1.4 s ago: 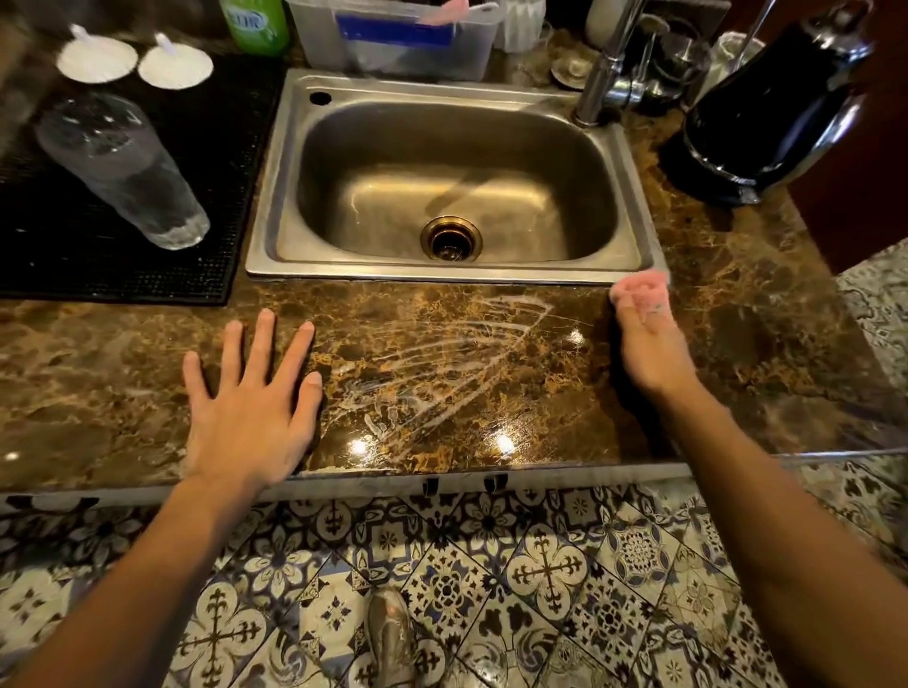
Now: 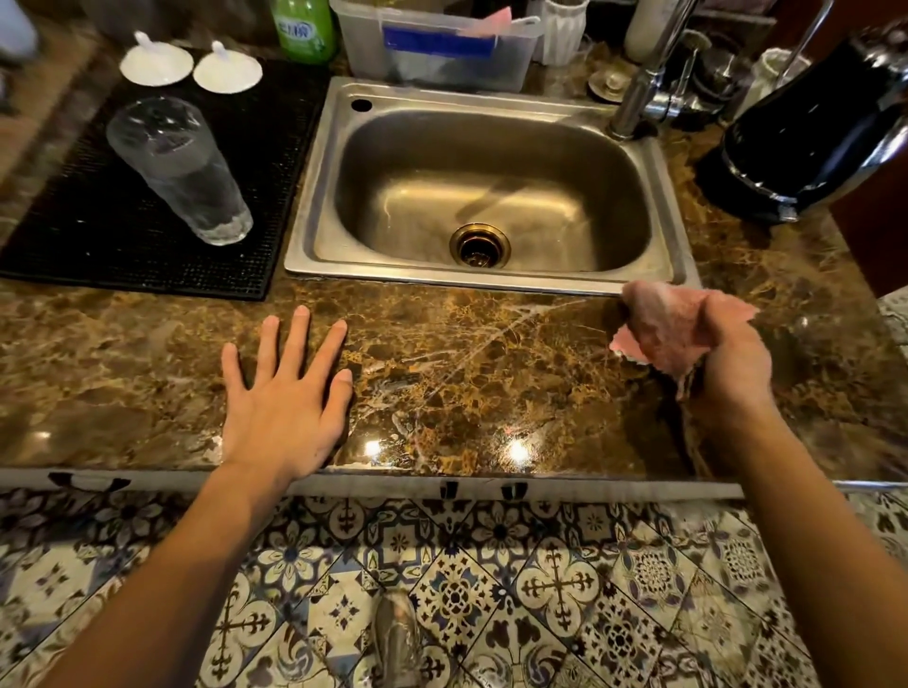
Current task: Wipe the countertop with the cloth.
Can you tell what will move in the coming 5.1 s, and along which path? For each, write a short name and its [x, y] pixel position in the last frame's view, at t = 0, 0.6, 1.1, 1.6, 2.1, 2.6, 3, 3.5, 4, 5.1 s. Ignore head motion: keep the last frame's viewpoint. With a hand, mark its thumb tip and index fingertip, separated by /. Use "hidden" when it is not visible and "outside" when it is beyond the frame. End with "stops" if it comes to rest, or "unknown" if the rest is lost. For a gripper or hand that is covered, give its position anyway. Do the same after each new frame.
pink cloth: [677, 326] [580, 303] [456, 358] [587, 321] [410, 300] [421, 410] [493, 262] [305, 297] [401, 457] [774, 626]
left hand: [340, 370]/[333, 318] [340, 371]/[334, 319] [341, 369]/[334, 317] [341, 369]/[334, 317] [325, 362]/[323, 318] [290, 363]/[300, 338] [282, 357]/[288, 335] [273, 365]/[271, 328] [340, 454]/[363, 431] [799, 517]/[738, 487]
right hand: [696, 294]/[657, 296] [592, 276]/[576, 317] [461, 340]/[458, 388] [622, 282]/[575, 283] [398, 310]/[388, 304] [425, 380]/[415, 412] [501, 233]/[464, 237] [315, 303]/[313, 336] [409, 462]/[397, 491] [834, 472]/[672, 544]

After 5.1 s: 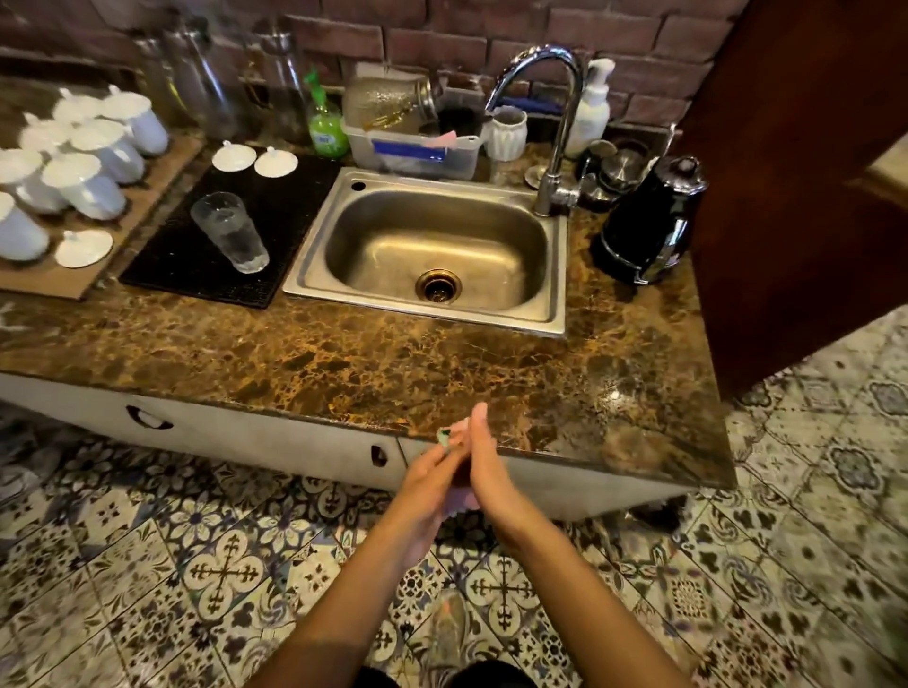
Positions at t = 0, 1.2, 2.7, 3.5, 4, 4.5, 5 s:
pink cloth: [457, 489] [687, 362] [182, 361] [461, 359] [547, 340] [582, 337] [611, 378]
left hand: [474, 432]/[486, 433] [350, 409]/[349, 399] [154, 332]/[185, 355] [435, 357]/[440, 350] [518, 329]/[522, 317] [558, 343]/[559, 327] [580, 383]/[579, 367]
right hand: [469, 401]/[423, 448] [677, 378]/[671, 368] [176, 350]/[174, 343] [490, 361]/[480, 350] [584, 353]/[582, 345] [613, 349]/[615, 345] [632, 397]/[643, 391]

